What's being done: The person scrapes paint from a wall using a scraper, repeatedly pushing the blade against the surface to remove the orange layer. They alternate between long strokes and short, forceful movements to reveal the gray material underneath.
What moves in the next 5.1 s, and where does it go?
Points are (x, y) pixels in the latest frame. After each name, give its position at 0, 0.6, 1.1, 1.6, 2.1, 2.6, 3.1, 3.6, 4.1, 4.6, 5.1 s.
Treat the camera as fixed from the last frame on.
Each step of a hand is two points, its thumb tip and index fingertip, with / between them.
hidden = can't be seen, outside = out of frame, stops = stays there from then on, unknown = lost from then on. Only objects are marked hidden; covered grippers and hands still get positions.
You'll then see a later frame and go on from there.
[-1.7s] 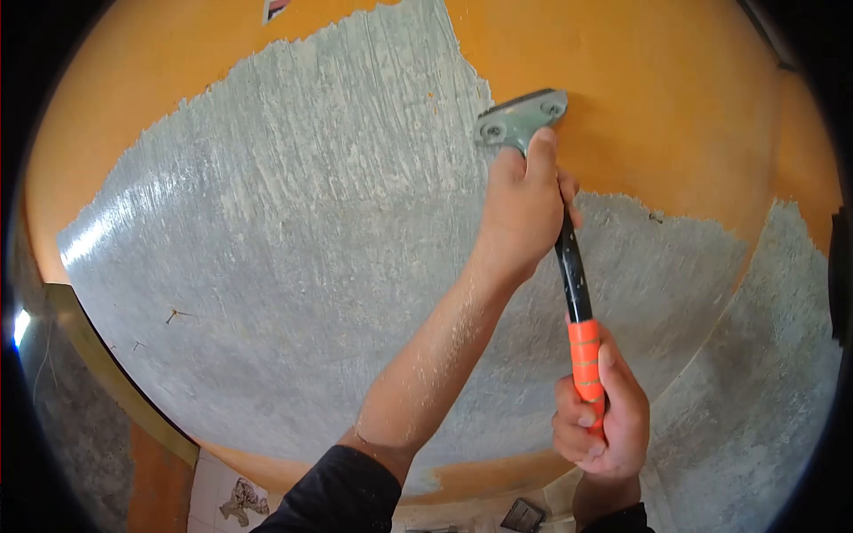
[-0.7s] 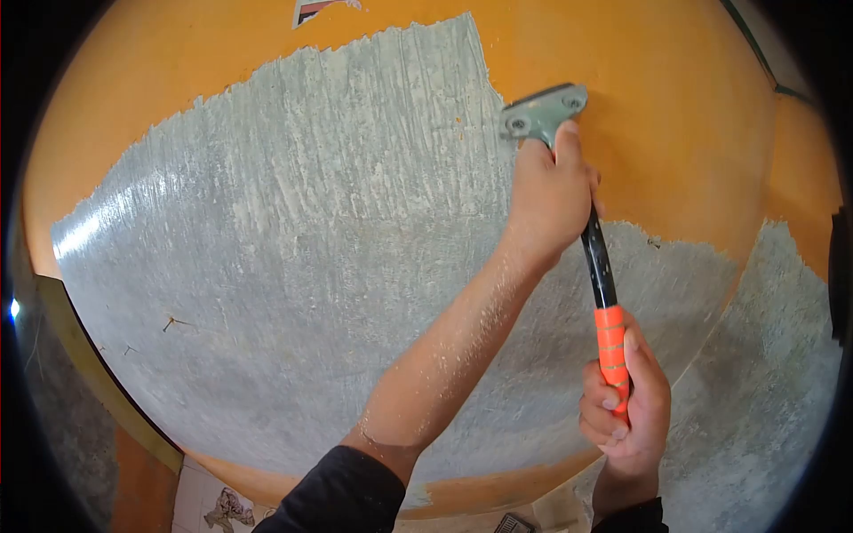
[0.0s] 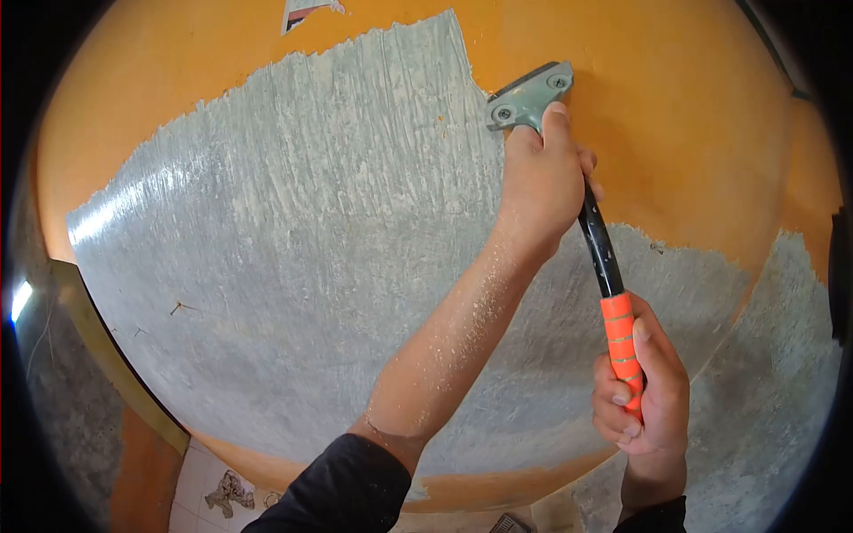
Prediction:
paint scraper with orange and black handle: (596, 237) (610, 234) (604, 214) (602, 212) (597, 213) (600, 230) (597, 231) (589, 200) (588, 219) (579, 227) (582, 179)
left hand: (560, 110)/(572, 135) (567, 113)/(580, 134) (556, 92)/(571, 110) (554, 93)/(565, 110) (548, 90)/(564, 113) (555, 92)/(573, 120) (552, 100)/(565, 118) (539, 67)/(555, 90) (545, 84)/(560, 103) (539, 91)/(554, 109) (530, 41)/(546, 65)
right hand: (647, 318)/(605, 300) (667, 308)/(624, 294) (660, 284)/(620, 269) (664, 283)/(621, 270) (661, 290)/(618, 268) (655, 302)/(620, 268) (656, 307)/(616, 273) (653, 286)/(610, 253) (648, 305)/(605, 266) (633, 309)/(596, 275) (640, 260)/(596, 226)

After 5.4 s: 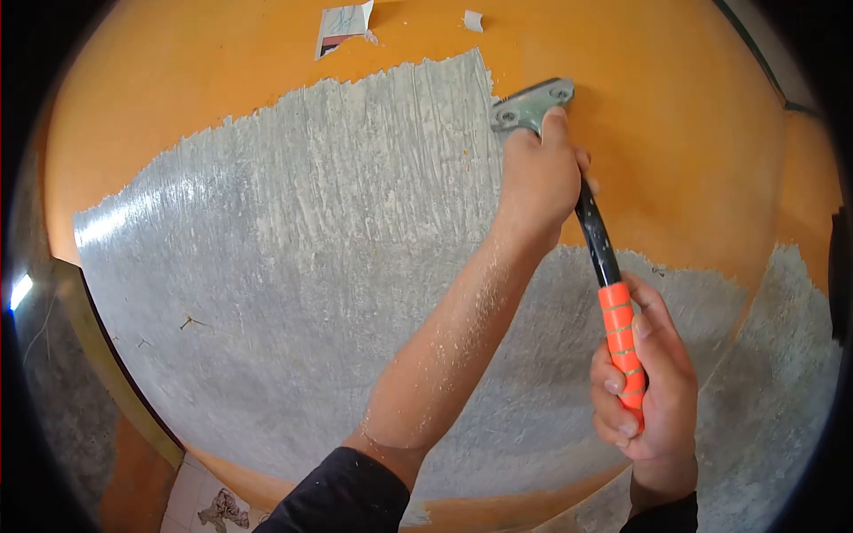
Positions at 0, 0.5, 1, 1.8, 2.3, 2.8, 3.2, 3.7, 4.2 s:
paint scraper with orange and black handle: (596, 240) (591, 188) (598, 194) (599, 201) (588, 167) (589, 185) (555, 321) (515, 470) (524, 441)
left hand: (560, 113)/(571, 132) (545, 68)/(558, 86) (549, 77)/(565, 98) (548, 78)/(565, 99) (539, 55)/(556, 78) (546, 65)/(561, 90) (539, 206)/(554, 230) (512, 418)/(525, 427) (498, 393)/(523, 393)
right hand: (649, 308)/(611, 280) (648, 254)/(608, 233) (656, 265)/(617, 238) (664, 260)/(620, 240) (653, 233)/(607, 211) (648, 249)/(601, 228) (589, 396)/(565, 367) (519, 511)/(502, 509) (536, 489)/(545, 469)

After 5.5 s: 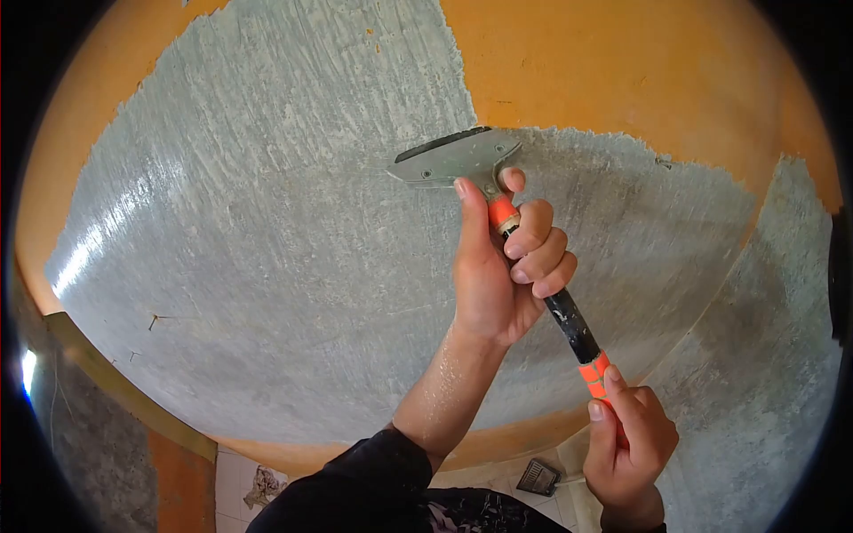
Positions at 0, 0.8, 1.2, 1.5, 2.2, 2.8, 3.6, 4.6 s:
paint scraper with orange and black handle: (550, 290) (556, 291) (552, 280) (557, 285) (563, 265) (561, 243) (563, 286) (567, 192)
left hand: (453, 184)/(515, 176) (451, 169)/(517, 160) (454, 167)/(518, 159) (460, 169)/(523, 164) (453, 151)/(519, 150) (444, 120)/(517, 114) (449, 165)/(519, 165) (429, 70)/(508, 60)
right hand: (602, 407)/(610, 369) (608, 407)/(614, 369) (610, 406)/(621, 363) (614, 407)/(623, 364) (619, 399)/(633, 354) (623, 382)/(638, 335) (618, 406)/(628, 364) (649, 350)/(659, 292)

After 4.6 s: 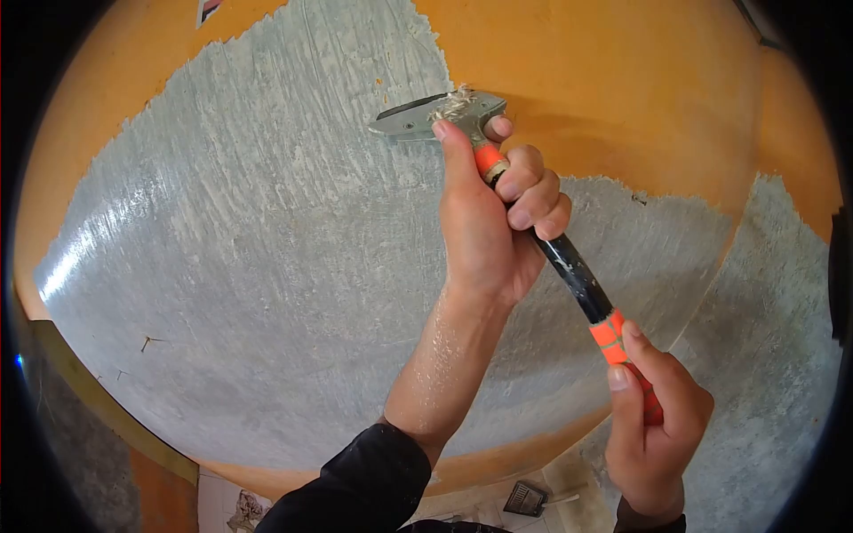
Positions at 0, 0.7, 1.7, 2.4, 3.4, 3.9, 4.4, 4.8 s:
paint scraper with orange and black handle: (553, 247) (560, 302) (578, 183) (573, 249) (592, 165) (590, 119) (593, 67) (577, 84)
left hand: (436, 128)/(507, 126) (451, 189)/(518, 187) (425, 52)/(504, 54) (451, 126)/(521, 129) (439, 47)/(509, 52) (428, 8)/(498, 13) outside outside
right hand: (622, 372)/(629, 325) (614, 404)/(620, 365) (650, 299)/(653, 251) (635, 363)/(638, 322) (678, 280)/(675, 242) (687, 236)/(673, 193) (695, 170)/(675, 130) (669, 194)/(662, 148)

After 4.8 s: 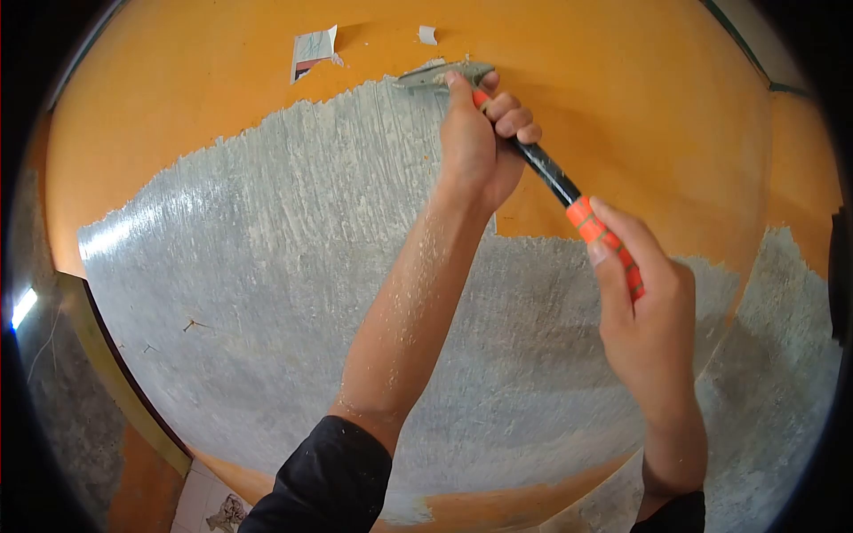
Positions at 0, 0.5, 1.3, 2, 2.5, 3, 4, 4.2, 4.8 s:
paint scraper with orange and black handle: (550, 173) (585, 245) (557, 297) (556, 277) (559, 239) (561, 188) (560, 270) (558, 264) (558, 234)
left hand: (450, 77)/(501, 80) (565, 123)/(573, 147) (548, 204)/(546, 232) (548, 185)/(549, 215) (545, 148)/(549, 175) (535, 95)/(542, 113) (550, 180)/(548, 197) (548, 173)/(550, 191) (544, 140)/(550, 165)
right hand: (605, 246)/(603, 214) (626, 329)/(588, 309) (594, 370)/(557, 359) (597, 352)/(553, 346) (603, 311)/(558, 309) (611, 249)/(562, 248) (602, 344)/(562, 334) (598, 340)/(560, 328) (597, 307)/(560, 298)

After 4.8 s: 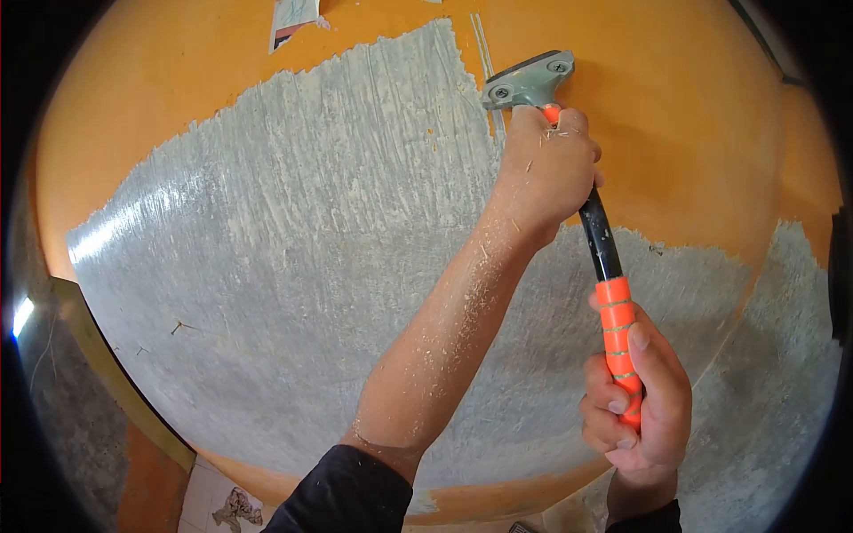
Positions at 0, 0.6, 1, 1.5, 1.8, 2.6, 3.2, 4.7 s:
paint scraper with orange and black handle: (596, 227) (595, 147) (600, 145) (598, 169) (601, 169) (597, 146) (587, 288) (607, 219)
left hand: (575, 112)/(581, 143) (567, 44)/(571, 62) (566, 42)/(570, 62) (568, 63)/(573, 83) (566, 61)/(571, 79) (564, 39)/(572, 63) (577, 190)/(572, 198) (572, 110)/(575, 125)
right hand: (643, 320)/(597, 305) (654, 228)/(595, 221) (663, 220)/(608, 213) (658, 249)/(605, 238) (663, 247)/(617, 246) (658, 224)/(611, 223) (625, 377)/(594, 355) (659, 302)/(616, 285)

